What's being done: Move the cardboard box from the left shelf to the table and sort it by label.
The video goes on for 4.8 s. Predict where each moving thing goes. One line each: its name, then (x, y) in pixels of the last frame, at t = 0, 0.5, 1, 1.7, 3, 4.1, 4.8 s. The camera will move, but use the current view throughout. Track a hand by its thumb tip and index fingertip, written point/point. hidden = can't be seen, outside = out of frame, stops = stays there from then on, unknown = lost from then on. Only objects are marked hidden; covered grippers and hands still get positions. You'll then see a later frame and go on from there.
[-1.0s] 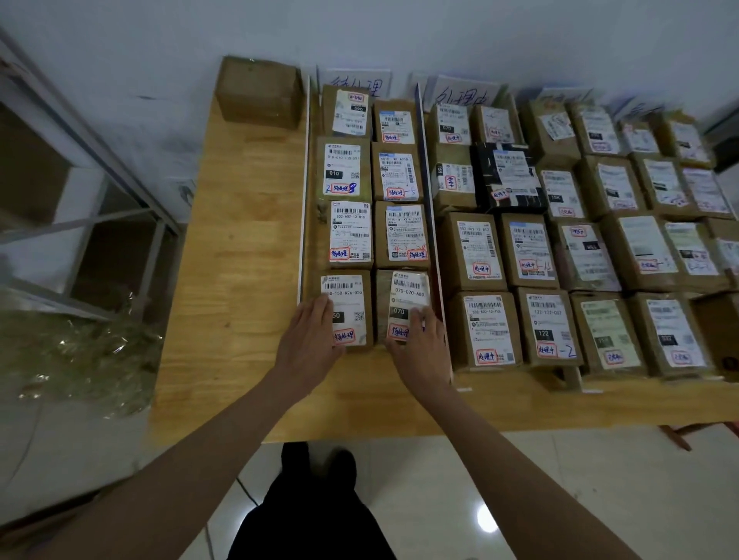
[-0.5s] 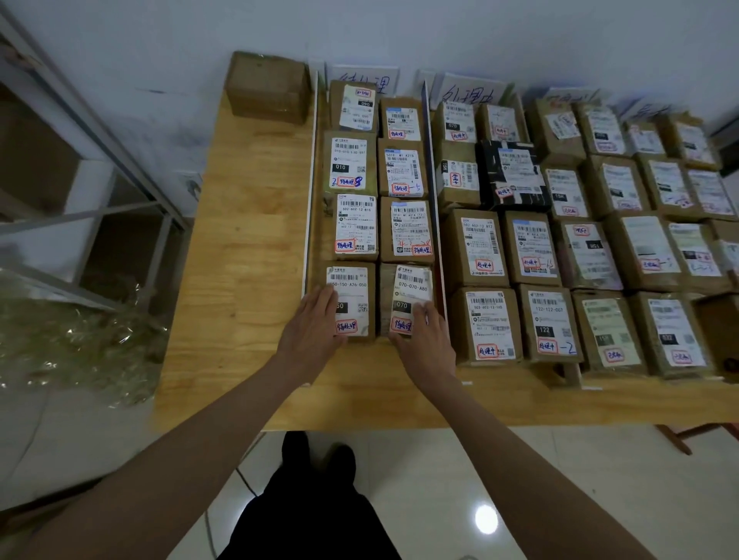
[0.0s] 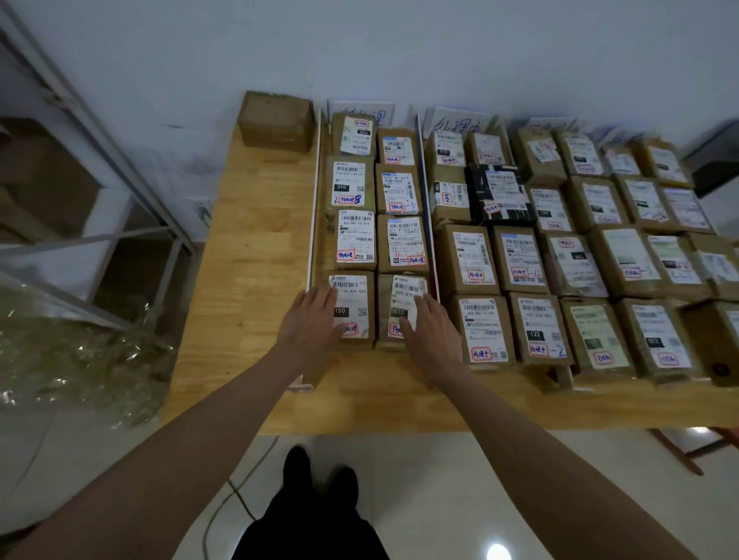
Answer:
brown cardboard box with a white label marked 2: (277, 121) (277, 121) (277, 121) (277, 121) (268, 171) (220, 173) (236, 165)
left hand: (346, 319)/(333, 282) (242, 252)/(225, 224) (171, 185)/(154, 163) (211, 117)/(201, 108) (238, 158)/(231, 155) (163, 154)/(165, 128) (150, 124)/(148, 113)
right hand: (402, 316)/(418, 293) (359, 258)/(380, 232) (280, 188)/(302, 169) (282, 122)/(292, 124) (288, 161)/(297, 162) (244, 146)/(250, 167) (238, 156)/(266, 179)

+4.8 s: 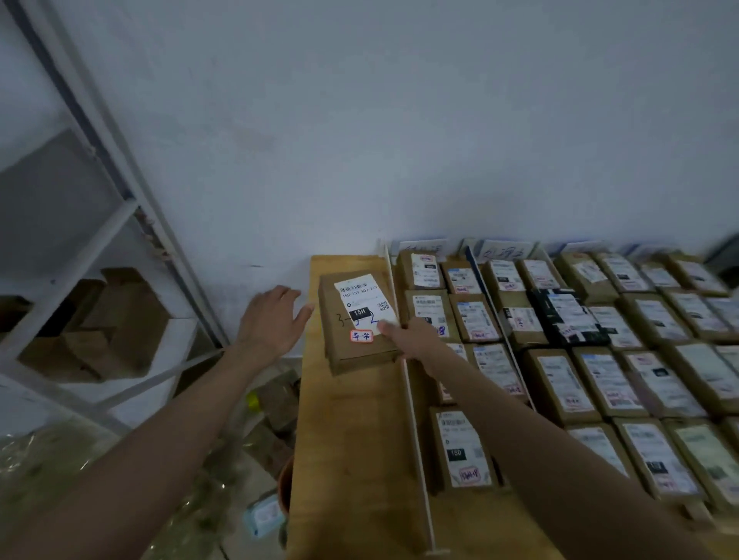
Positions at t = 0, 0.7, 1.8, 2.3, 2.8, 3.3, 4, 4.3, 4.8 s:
brown cardboard box with a white label marked 2: (359, 320) (650, 424) outside outside outside outside outside stops
left hand: (309, 301)/(297, 288) (584, 408)/(551, 376) outside outside outside outside outside outside outside
right hand: (378, 320)/(392, 333) (693, 446)/(691, 472) outside outside outside outside outside outside outside

